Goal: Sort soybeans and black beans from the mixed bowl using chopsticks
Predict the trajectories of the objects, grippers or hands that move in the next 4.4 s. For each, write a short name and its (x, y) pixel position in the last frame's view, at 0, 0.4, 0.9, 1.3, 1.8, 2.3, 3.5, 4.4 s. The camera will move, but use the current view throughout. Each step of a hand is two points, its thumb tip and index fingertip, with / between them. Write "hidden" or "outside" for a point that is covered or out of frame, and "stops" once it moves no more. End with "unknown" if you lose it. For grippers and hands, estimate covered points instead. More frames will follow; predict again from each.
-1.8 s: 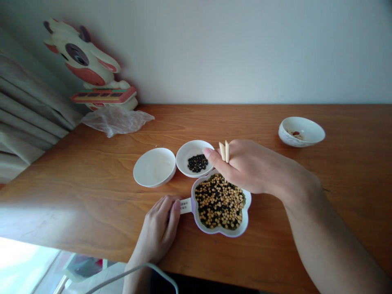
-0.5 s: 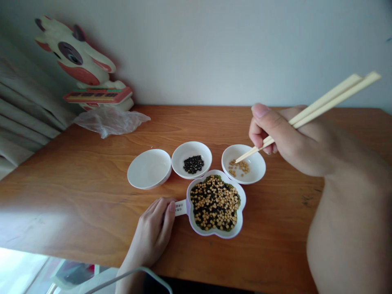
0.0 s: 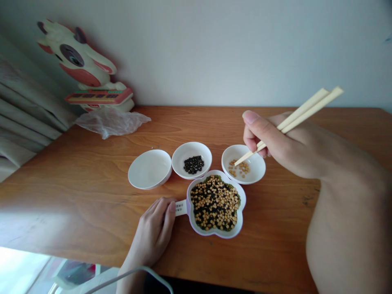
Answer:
pair of light wooden chopsticks: (281, 131) (268, 142) (214, 171) (212, 172) (216, 168) (248, 150) (214, 171) (211, 171)
right hand: (248, 119)/(259, 149) (222, 133)/(240, 168) (184, 168)/(223, 192) (181, 172)/(219, 195) (186, 163)/(220, 189) (208, 142)/(232, 172) (185, 168)/(223, 192) (187, 171)/(222, 194)

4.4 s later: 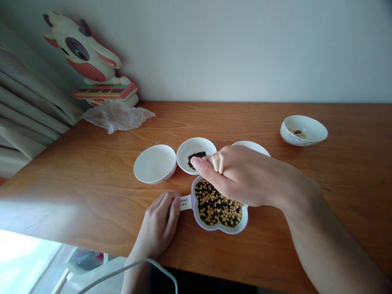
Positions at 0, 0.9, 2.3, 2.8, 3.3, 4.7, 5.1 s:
pair of light wooden chopsticks: (218, 166) (261, 149) (259, 175) (267, 170) hidden (262, 172) (261, 172)
right hand: (194, 165)/(229, 190) (219, 148)/(239, 168) (227, 169)/(245, 185) (235, 173)/(254, 183) unknown

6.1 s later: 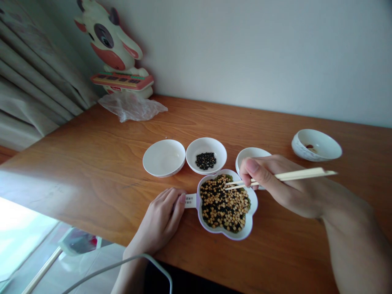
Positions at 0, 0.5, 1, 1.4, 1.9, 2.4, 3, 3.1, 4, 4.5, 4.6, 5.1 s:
pair of light wooden chopsticks: (275, 178) (274, 178) (302, 172) (324, 162) (296, 176) (273, 184) (272, 183) (273, 184) (278, 182) (282, 180) (278, 180) (282, 180)
right hand: (247, 168)/(254, 190) (245, 166)/(253, 189) (272, 157)/(268, 183) (324, 139)/(296, 165) (261, 163)/(266, 186) (240, 172)/(257, 190) (239, 173)/(252, 190) (240, 172)/(254, 190) (244, 172)/(259, 191) (248, 168)/(259, 189) stops

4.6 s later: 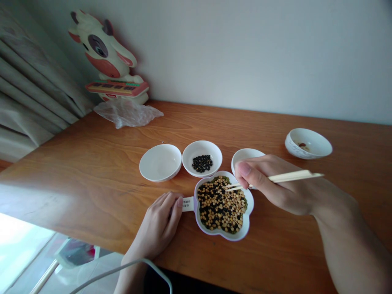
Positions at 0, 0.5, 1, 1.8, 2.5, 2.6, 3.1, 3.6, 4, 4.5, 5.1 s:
pair of light wooden chopsticks: (270, 180) (273, 179) (274, 178) (265, 181) (263, 180) (263, 179) (265, 180) (261, 182) stops
right hand: (238, 170)/(252, 190) (240, 169)/(253, 190) (242, 169)/(252, 189) (235, 173)/(249, 190) (233, 172)/(246, 190) (234, 171)/(245, 190) (237, 172)/(249, 190) (232, 175)/(244, 192) (230, 175)/(243, 192) (233, 170)/(243, 190) (230, 175)/(243, 191)

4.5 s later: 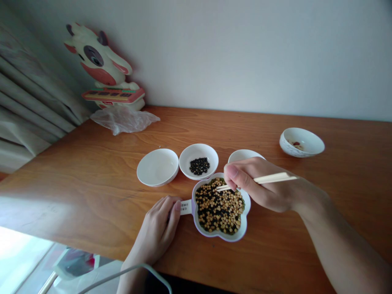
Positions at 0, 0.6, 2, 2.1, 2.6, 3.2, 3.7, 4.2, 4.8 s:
pair of light wooden chopsticks: (255, 181) (253, 183) (249, 187) (250, 186) (261, 177) (284, 175) (269, 178) (265, 182) (254, 176)
right hand: (226, 172)/(238, 191) (223, 177)/(237, 192) (220, 181)/(236, 195) (221, 180)/(234, 194) (229, 175)/(245, 188) (243, 169)/(253, 189) (231, 172)/(250, 192) (227, 180)/(253, 190) (227, 183)/(245, 188)

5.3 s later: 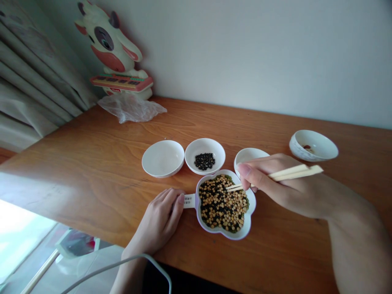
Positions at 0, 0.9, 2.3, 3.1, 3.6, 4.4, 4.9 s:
pair of light wooden chopsticks: (271, 177) (265, 178) (264, 174) (259, 178) (252, 181) (248, 181) (249, 186)
right hand: (240, 171)/(250, 192) (234, 172)/(250, 193) (235, 168)/(250, 190) (229, 170)/(241, 192) (224, 170)/(233, 192) (220, 170)/(229, 190) (221, 177)/(232, 196)

